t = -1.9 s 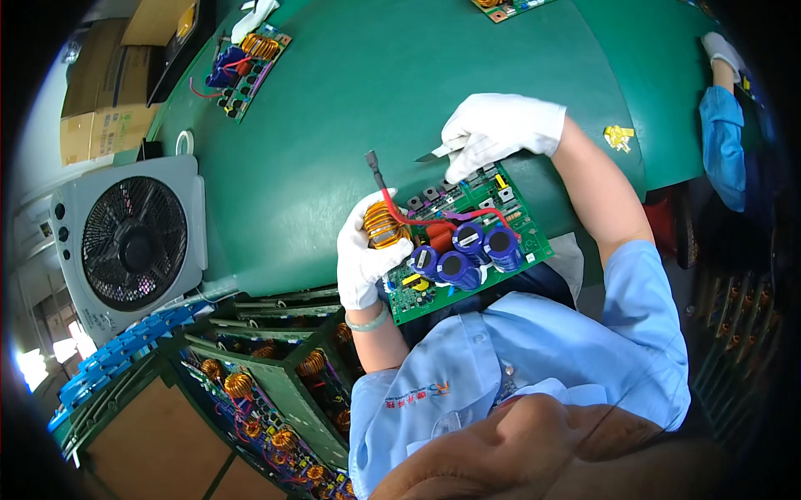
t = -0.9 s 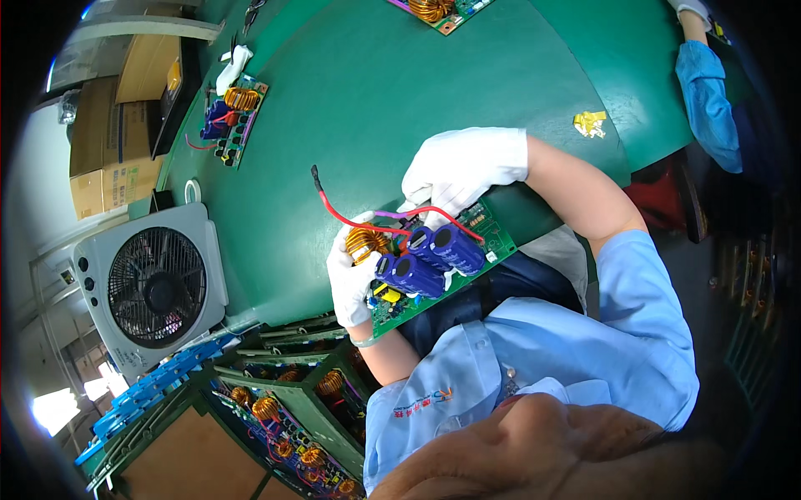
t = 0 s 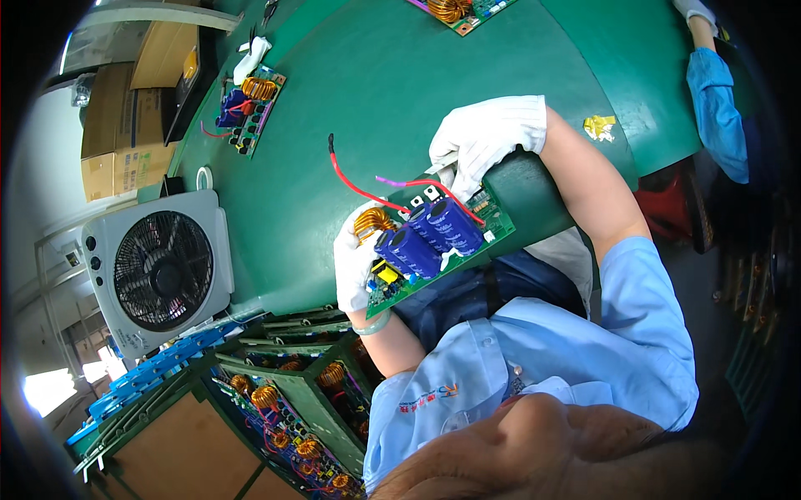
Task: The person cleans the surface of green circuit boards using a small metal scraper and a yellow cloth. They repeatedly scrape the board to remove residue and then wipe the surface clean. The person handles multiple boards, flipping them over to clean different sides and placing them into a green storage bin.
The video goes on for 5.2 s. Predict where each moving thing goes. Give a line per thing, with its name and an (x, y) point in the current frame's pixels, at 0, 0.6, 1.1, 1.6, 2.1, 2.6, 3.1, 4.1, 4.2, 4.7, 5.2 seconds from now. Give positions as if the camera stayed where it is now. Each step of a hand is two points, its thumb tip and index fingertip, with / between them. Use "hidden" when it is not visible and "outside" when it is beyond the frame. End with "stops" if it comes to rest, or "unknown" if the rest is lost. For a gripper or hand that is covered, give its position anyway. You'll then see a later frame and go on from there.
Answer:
green circuit board with coil and capacitors: (423, 242) (428, 192) (446, 176) (446, 181) (446, 178) (444, 178) (426, 194) (394, 186) (390, 188) (394, 190) (395, 199)
small metal scraper: (439, 165) (427, 104) (450, 81) (452, 84) (454, 83) (452, 83) (430, 86) (434, 45) (436, 48) (426, 54) (417, 60)
left hand: (386, 230)/(378, 204) (364, 217)/(349, 198) (306, 244)/(321, 217) (308, 244)/(321, 217) (308, 243)/(318, 222) (309, 243)/(320, 223) (361, 227)/(347, 203) (373, 234)/(353, 216) (367, 235)/(353, 222) (371, 234)/(356, 231) (360, 237)/(352, 241)
right hand: (462, 202)/(460, 183) (412, 128)/(424, 117) (426, 104)/(435, 96) (425, 105)/(435, 100) (426, 104)/(436, 98) (427, 104)/(434, 99) (412, 113)/(428, 108) (410, 61)/(416, 72) (410, 60)/(414, 74) (401, 68)/(403, 77) (395, 75)/(400, 84)

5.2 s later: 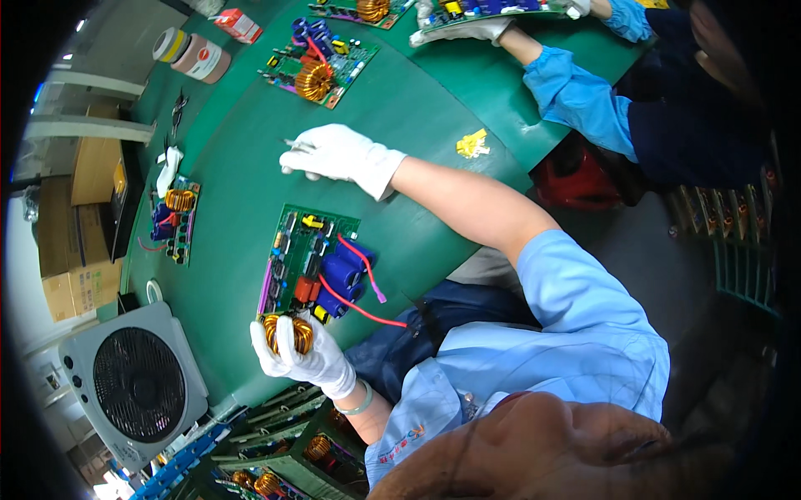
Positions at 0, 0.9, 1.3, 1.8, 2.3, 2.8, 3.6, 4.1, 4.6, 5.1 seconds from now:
green circuit board with coil and capacitors: (310, 275) (309, 275) (312, 281) (311, 278) (311, 280) (315, 280) (315, 280) (315, 281) (316, 280) (289, 265)
left hand: (293, 316)/(282, 322) (288, 318)/(282, 326) (293, 323)/(294, 333) (293, 325)/(292, 333) (296, 325)/(297, 336) (303, 323)/(307, 333) (308, 323)/(312, 333) (308, 322)/(312, 333) (307, 324)/(312, 335) (276, 290)/(244, 279)

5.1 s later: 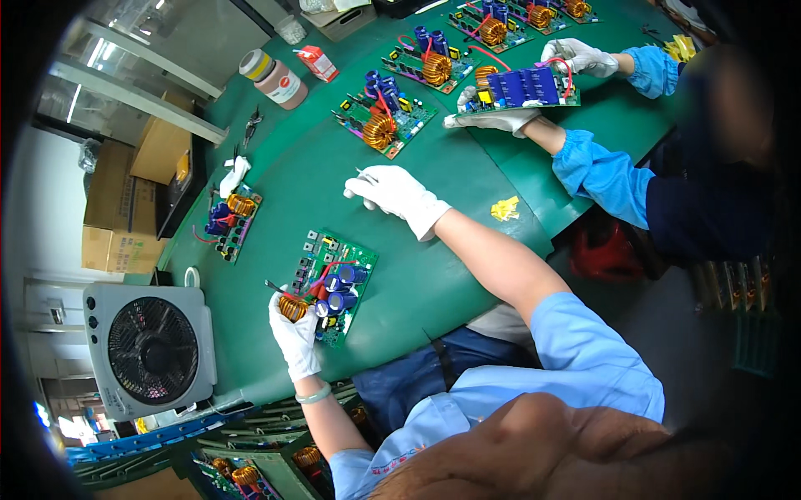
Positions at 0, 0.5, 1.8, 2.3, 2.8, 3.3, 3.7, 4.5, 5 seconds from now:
green circuit board with coil and capacitors: (329, 287) (311, 287) (317, 279) (304, 276) (268, 306) stops
green circuit board with coil and capacitors: (519, 90) (519, 90) (470, 112) (400, 149) (367, 297) (377, 287) (369, 313) (369, 311) (361, 310)
small metal scraper: (365, 175) (382, 153) (501, 85) (466, 221) (417, 361) hidden hidden (414, 284) (401, 262)
left hand: (312, 306)/(285, 289) (275, 282)/(250, 258) (283, 304)/(262, 291) (282, 293)/(263, 282) (336, 344)/(325, 332) (388, 304)/(353, 276) (326, 314)/(311, 282) (365, 315)/(328, 286) (307, 309)/(317, 280)
right hand: (349, 185)/(353, 197) (364, 152)/(360, 170) (506, 88)/(489, 68) (436, 131)/(424, 99) (408, 350)/(384, 329) (405, 223)/(393, 202) (405, 294)/(401, 250) (404, 304)/(377, 272) (395, 292)/(368, 259)

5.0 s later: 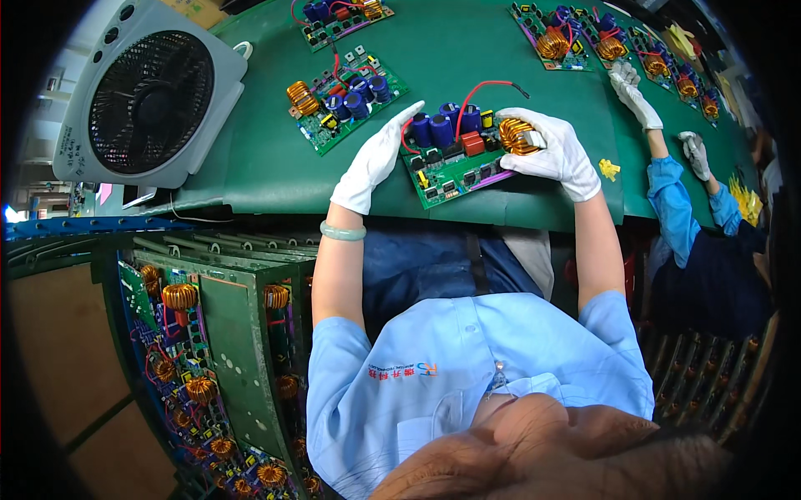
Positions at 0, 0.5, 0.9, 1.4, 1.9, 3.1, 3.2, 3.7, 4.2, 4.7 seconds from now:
left hand: (401, 121)/(419, 106) (433, 149)/(422, 107) (409, 126)/(415, 105) (400, 143)/(404, 147) (384, 130)/(408, 143) (315, 149)/(355, 142) (316, 148)/(356, 143) (329, 147)/(363, 144) (347, 146)/(365, 145) (347, 147)/(364, 145)
right hand: (505, 160)/(506, 116) (507, 160)/(509, 116) (505, 158)/(507, 114) (505, 152)/(505, 111) stops

